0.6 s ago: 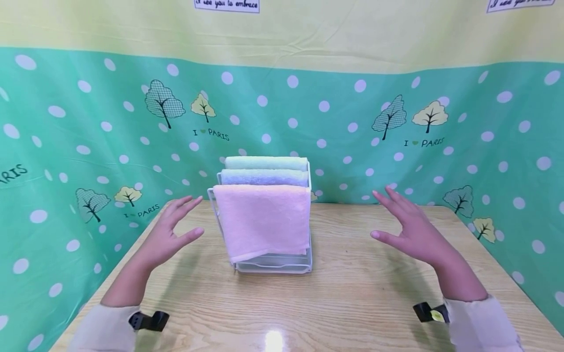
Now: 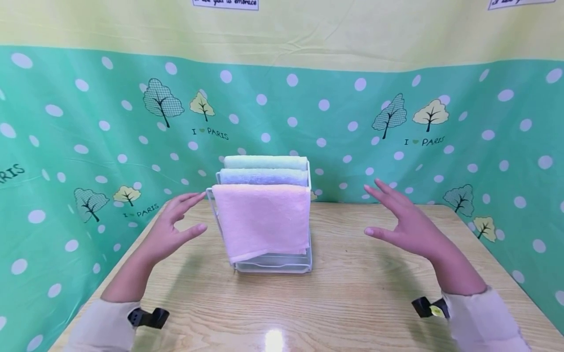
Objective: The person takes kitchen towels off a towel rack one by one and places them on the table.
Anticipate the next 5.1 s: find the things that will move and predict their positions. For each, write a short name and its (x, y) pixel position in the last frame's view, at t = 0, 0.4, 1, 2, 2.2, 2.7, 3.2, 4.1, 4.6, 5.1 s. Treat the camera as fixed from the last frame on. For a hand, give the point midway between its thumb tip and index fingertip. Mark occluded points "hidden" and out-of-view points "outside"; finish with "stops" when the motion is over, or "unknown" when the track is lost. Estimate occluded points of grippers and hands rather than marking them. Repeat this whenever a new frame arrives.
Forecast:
left hand: (200, 211) (201, 203) (204, 197) (212, 200) stops
right hand: (364, 210) (356, 204) (338, 197) (301, 185) (294, 182) (277, 185) (267, 189) (258, 194) (255, 195) (252, 196)

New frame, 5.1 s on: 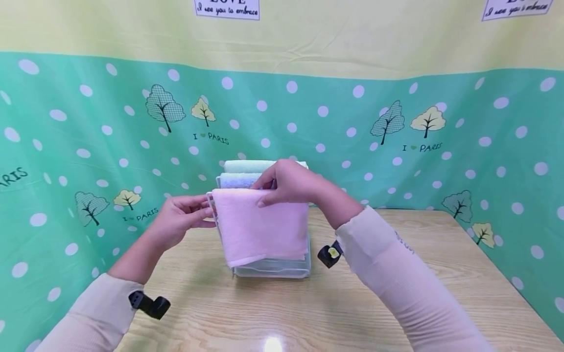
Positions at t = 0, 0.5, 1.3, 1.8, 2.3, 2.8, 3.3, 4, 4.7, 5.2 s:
pink towel: (264, 225) (264, 224) (263, 210) (267, 201) (273, 193) (279, 182) (286, 169) (302, 156) (340, 152) (369, 153)
right hand: (251, 200) (252, 199) (260, 179) (268, 167) (277, 157) (290, 146) (305, 133) (330, 119) (370, 106) (400, 107)

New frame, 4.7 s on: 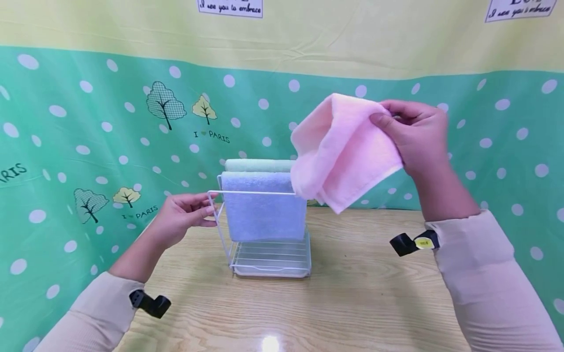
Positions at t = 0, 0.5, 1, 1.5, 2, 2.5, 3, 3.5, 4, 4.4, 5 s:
pink towel: (344, 152) (372, 153) (378, 169) (365, 193) (348, 211) (340, 222) (348, 228) (352, 235) (353, 236) (350, 236) (344, 235)
right hand: (373, 106) (404, 107) (400, 130) (380, 159) (362, 181) (358, 200) (373, 212) (375, 226) (377, 236) (372, 235) (366, 235)

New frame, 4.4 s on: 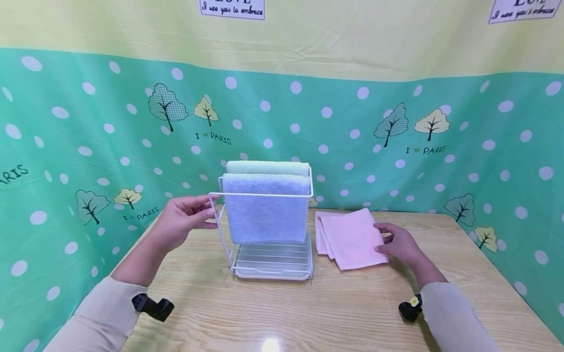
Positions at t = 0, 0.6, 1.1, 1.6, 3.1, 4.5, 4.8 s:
right hand: (374, 238) (367, 238) (370, 239) (375, 232) (362, 220) (338, 194) (326, 187)

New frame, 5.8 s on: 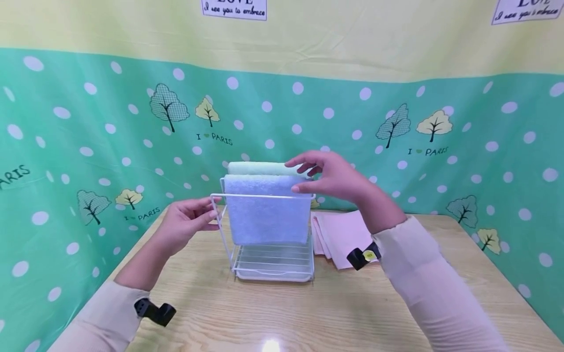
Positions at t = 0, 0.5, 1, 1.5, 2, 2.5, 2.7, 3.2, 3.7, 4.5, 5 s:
blue towel: (269, 209) (269, 209) (269, 209) (269, 209) (268, 209) (268, 204) (268, 195) (269, 181) (272, 171) (286, 150) (301, 132)
right hand: (286, 179) (278, 175) (270, 178) (265, 184) (264, 182) (266, 172) (268, 167) (274, 148) (280, 136) (309, 116) (332, 102)

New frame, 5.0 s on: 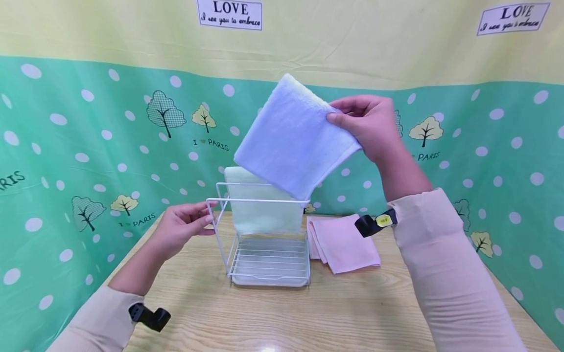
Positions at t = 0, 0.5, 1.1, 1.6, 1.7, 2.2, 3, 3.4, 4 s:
blue towel: (295, 138) (315, 131) (350, 140) (364, 159) (368, 163) (375, 183) (383, 211) (404, 230) (408, 241)
right hand: (325, 109) (350, 103) (382, 108) (396, 128) (400, 133) (406, 157) (412, 192) (425, 209) (436, 230)

